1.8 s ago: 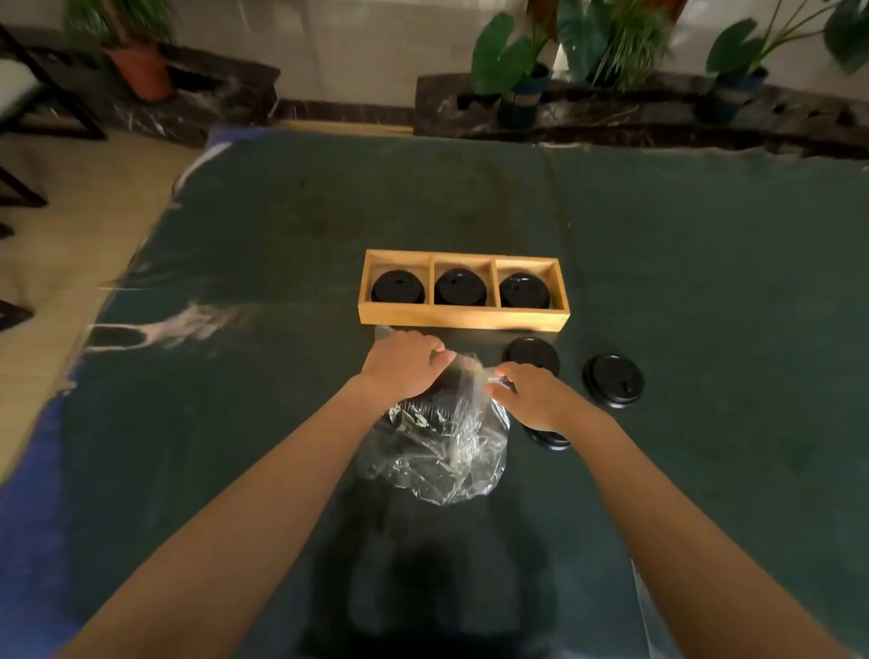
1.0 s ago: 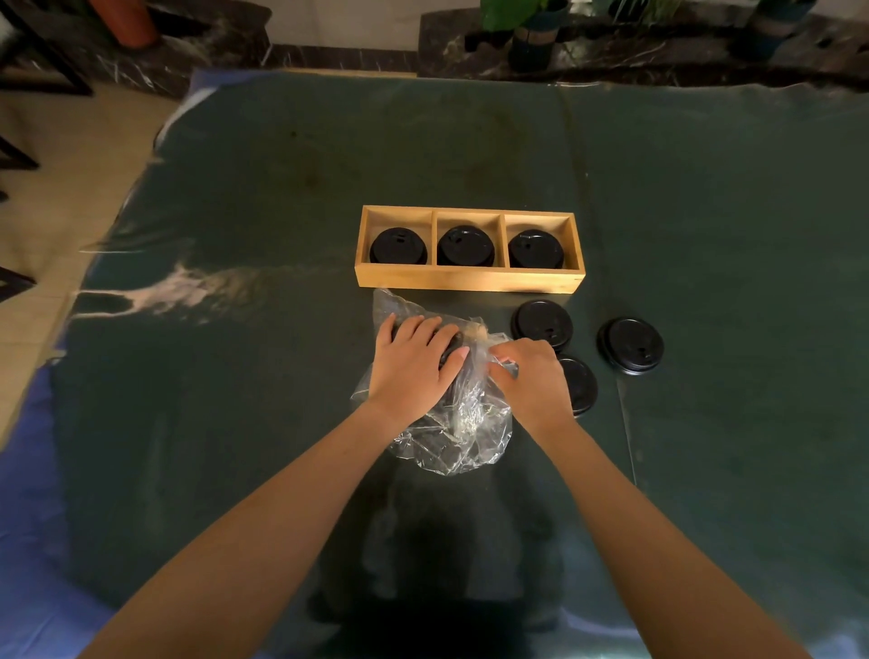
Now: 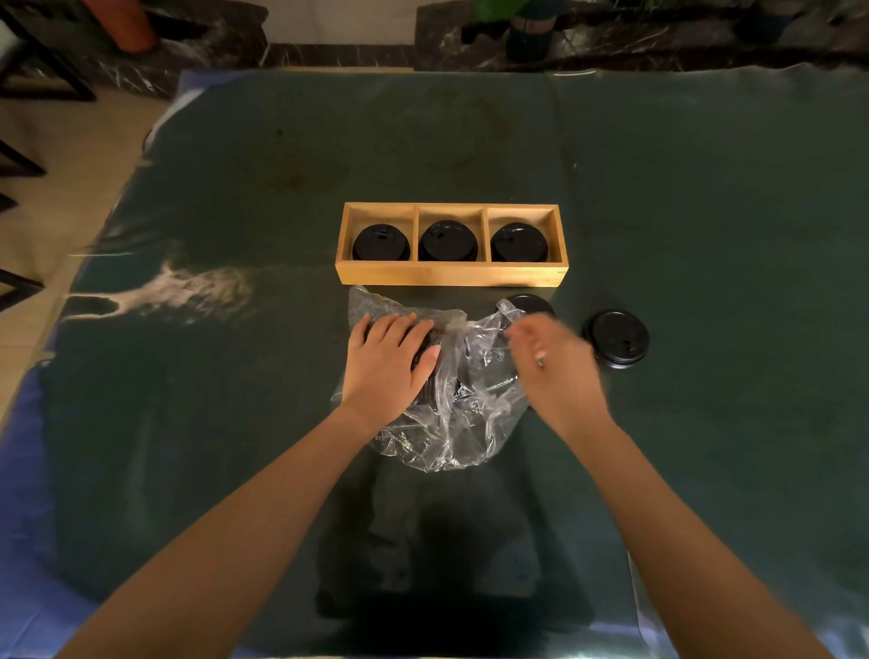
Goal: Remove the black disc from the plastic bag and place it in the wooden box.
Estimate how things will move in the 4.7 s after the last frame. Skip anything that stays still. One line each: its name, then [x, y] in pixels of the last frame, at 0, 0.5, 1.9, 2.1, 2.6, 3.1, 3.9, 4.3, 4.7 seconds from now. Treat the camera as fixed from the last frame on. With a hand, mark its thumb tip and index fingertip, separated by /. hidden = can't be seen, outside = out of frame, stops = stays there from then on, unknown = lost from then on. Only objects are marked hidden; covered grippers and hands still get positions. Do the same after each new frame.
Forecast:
clear plastic bag: [445, 387] [459, 376] [456, 390] [458, 392] [458, 392] [462, 399] [463, 402] [463, 402] [471, 394]
stack of black cup lids: hidden hidden [444, 364] [446, 362] [454, 358] [475, 376] [478, 383] [482, 384] [574, 391]
right hand: [518, 330]/[512, 335] [518, 387]/[522, 383] [417, 397]/[447, 315] [430, 393]/[452, 318] [439, 381]/[454, 335] [484, 384]/[498, 357] [511, 425]/[489, 362] [501, 437]/[496, 366] [560, 444]/[568, 369]

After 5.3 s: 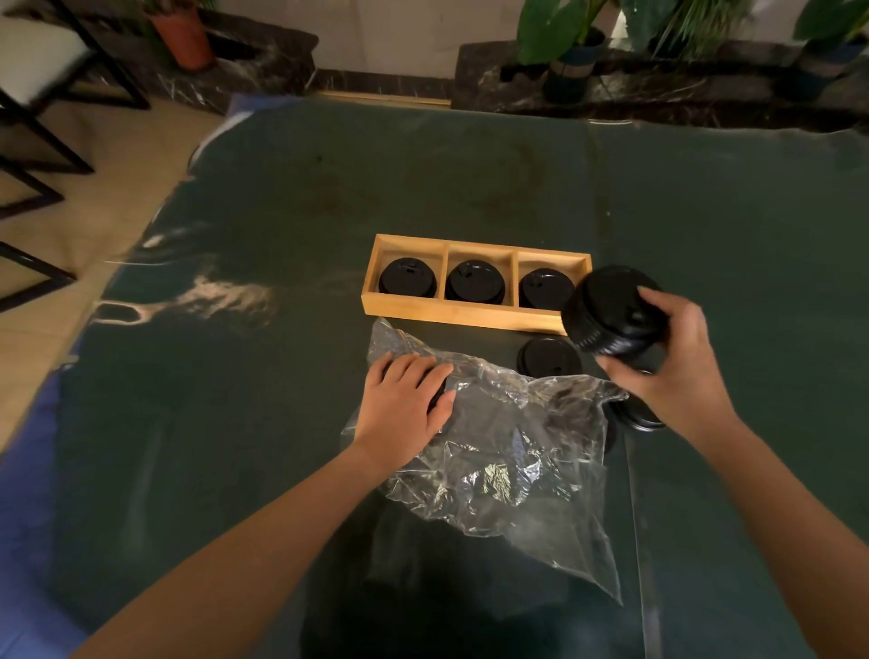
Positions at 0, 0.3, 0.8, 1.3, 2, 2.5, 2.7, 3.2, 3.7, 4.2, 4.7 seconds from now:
clear plastic bag: [496, 455] [496, 455] [497, 453] [492, 445] [487, 449] [484, 443] [485, 446] [485, 444] [483, 440] [485, 442] [497, 441]
stack of black cup lids: [614, 312] [552, 270] stops
stack of black cup lids: hidden hidden hidden hidden [431, 396] [452, 399] [472, 412] [476, 418] [476, 421] [475, 416] [628, 440]
left hand: [445, 388]/[440, 370] [445, 391]/[442, 371] [445, 387]/[439, 367] [414, 386]/[429, 352] [417, 380]/[421, 357] [415, 374]/[420, 356] [418, 379]/[424, 363] [425, 393]/[422, 369] [427, 387]/[422, 366] [427, 383]/[419, 366] [424, 373]/[418, 363]
right hand: [597, 363]/[633, 290] [547, 302]/[570, 251] [551, 285]/[569, 264] [567, 485]/[555, 468] [406, 440]/[434, 365] [430, 427]/[458, 369] [456, 452]/[478, 386] [471, 451]/[487, 397] [470, 462]/[484, 403] [461, 458]/[459, 412] [588, 506]/[615, 430]

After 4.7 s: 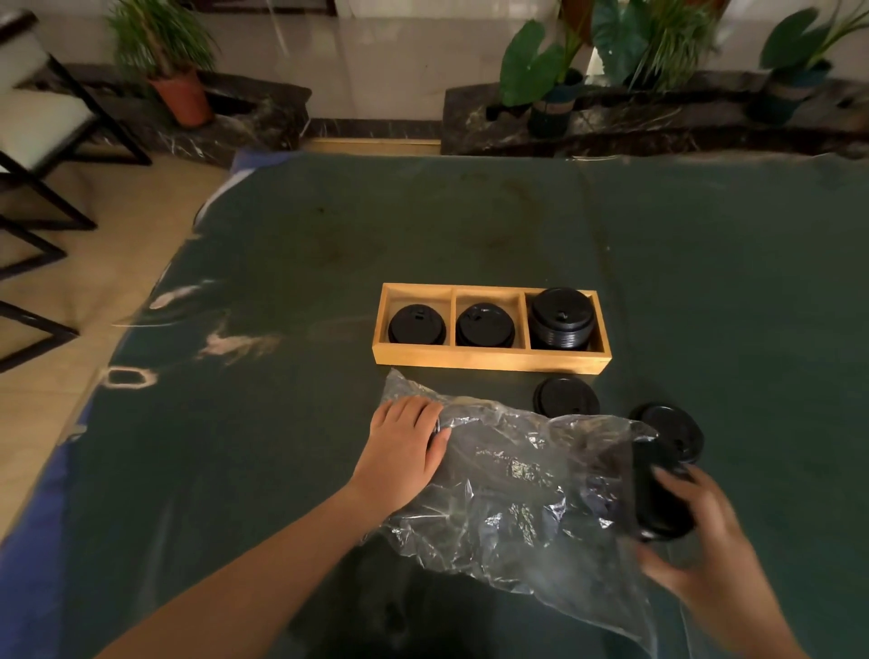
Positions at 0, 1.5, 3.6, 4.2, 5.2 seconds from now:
clear plastic bag: [523, 496] [522, 492] [477, 481] [490, 501] [502, 511]
stack of black cup lids: [660, 489] [493, 314] stops
stack of black cup lids: hidden hidden [428, 464] [515, 477] [606, 492]
left hand: [443, 428]/[435, 415] [448, 424]/[437, 410] [402, 430]/[403, 399] [426, 466]/[419, 424] [430, 471]/[421, 425]
right hand: [626, 563]/[645, 479] [570, 362]/[568, 345] [414, 466]/[420, 420] [505, 523]/[508, 465] [587, 561]/[604, 480]

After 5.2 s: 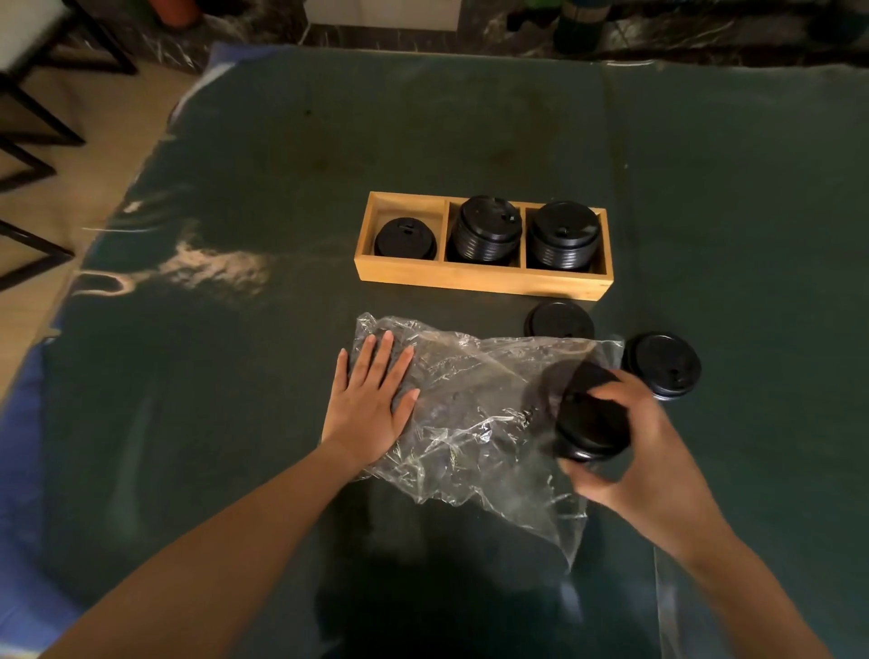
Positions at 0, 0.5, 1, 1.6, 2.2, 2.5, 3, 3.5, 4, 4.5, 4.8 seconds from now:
clear plastic bag: [475, 421] [483, 426] [461, 421] [473, 423] [529, 442] stops
stack of black cup lids: [589, 412] [431, 186] [398, 226] [397, 228] [405, 228] stops
black cup lid: [559, 325] [559, 325] [559, 325] [559, 325] [559, 325] [580, 322] [626, 357] hidden hidden hidden hidden
black cup lid: [663, 364] [663, 364] [663, 364] [663, 364] [663, 364] [666, 361] [694, 349] [625, 394] [616, 402] [611, 397] [612, 395]
left hand: [410, 388]/[404, 342] [414, 388]/[406, 343] [411, 385]/[404, 341] [418, 388]/[408, 343] [523, 287]/[515, 283] [598, 331]/[549, 285] [625, 387]/[614, 316] [603, 448]/[567, 358] [549, 370]/[541, 329] stops
right hand: [561, 476]/[587, 395] [426, 240]/[440, 169] [388, 247]/[410, 208] [401, 239]/[412, 209] [643, 344]/[670, 315] [633, 378]/[666, 330] [651, 364]/[692, 313] [588, 421]/[610, 356] [584, 437]/[604, 368] [586, 439]/[608, 380] [599, 441]/[611, 379]

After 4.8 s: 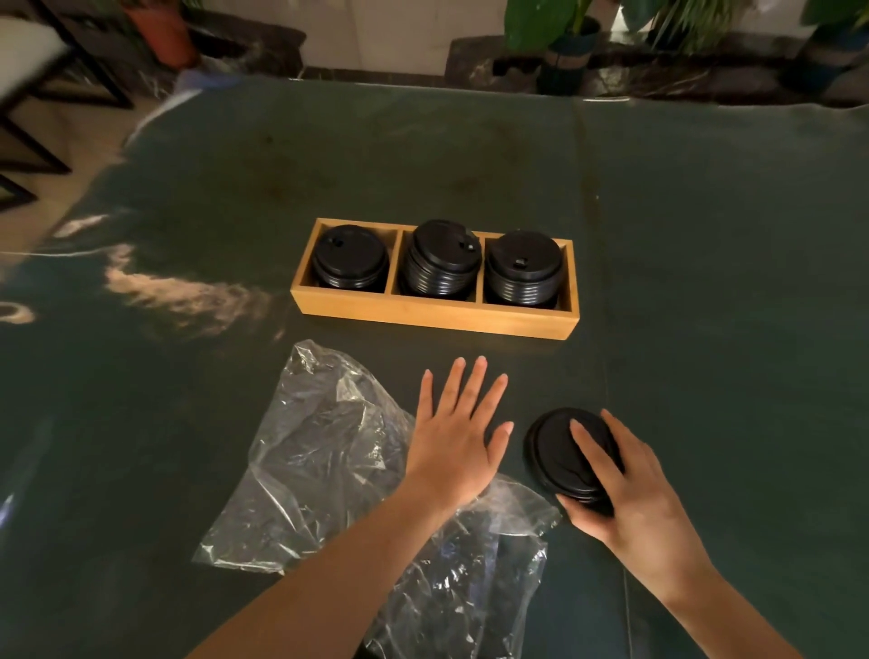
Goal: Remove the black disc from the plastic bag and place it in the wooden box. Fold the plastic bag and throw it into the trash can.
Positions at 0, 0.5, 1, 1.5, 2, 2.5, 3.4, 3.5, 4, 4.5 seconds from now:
clear plastic bag: [373, 503] [373, 503] [373, 503] [373, 503] [387, 497] [422, 501] [455, 485] [456, 501] hidden hidden
black cup lid: [573, 454] [424, 225] [525, 254] [530, 260] [532, 252] [536, 244] [536, 244] [536, 244] hidden hidden
left hand: [507, 418]/[499, 369] [506, 419]/[495, 372] [503, 416]/[489, 364] [503, 417]/[487, 364] [460, 388]/[490, 378] [488, 459]/[513, 432] [325, 339]/[347, 315] [307, 320]/[329, 295] outside unknown
right hand: [564, 507]/[575, 432] [412, 277]/[433, 195] [504, 282]/[526, 225] [512, 269]/[531, 238] [512, 276]/[532, 252] [545, 244]/[549, 237] [747, 332]/[733, 349] [816, 313]/[795, 329] outside outside

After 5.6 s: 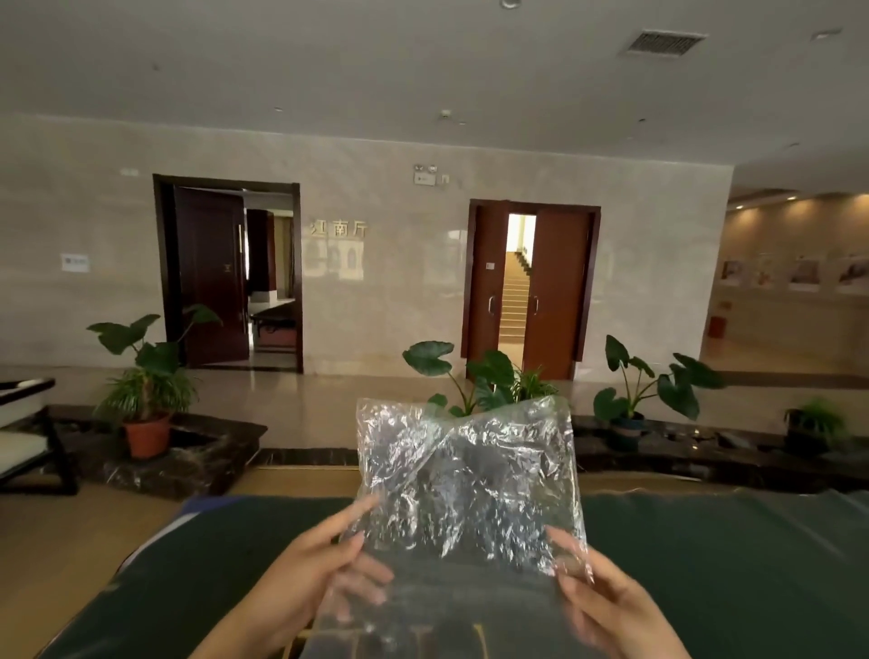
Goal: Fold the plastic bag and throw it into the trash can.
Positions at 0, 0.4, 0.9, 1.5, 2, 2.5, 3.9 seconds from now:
clear plastic bag: [468, 530] [455, 635] [449, 587] [454, 605] [453, 627] outside [473, 617]
left hand: [366, 541]/[379, 502] [363, 549]/[378, 564] [328, 498]/[356, 484] [371, 572]/[373, 521] [351, 582]/[364, 570] [355, 613]/[336, 628] [468, 631]/[470, 570]
right hand: [560, 590]/[543, 550] [542, 577]/[524, 569] [519, 580]/[533, 579] [529, 581]/[520, 559] [538, 611]/[530, 599] [513, 650]/[489, 610] [493, 594]/[483, 581]

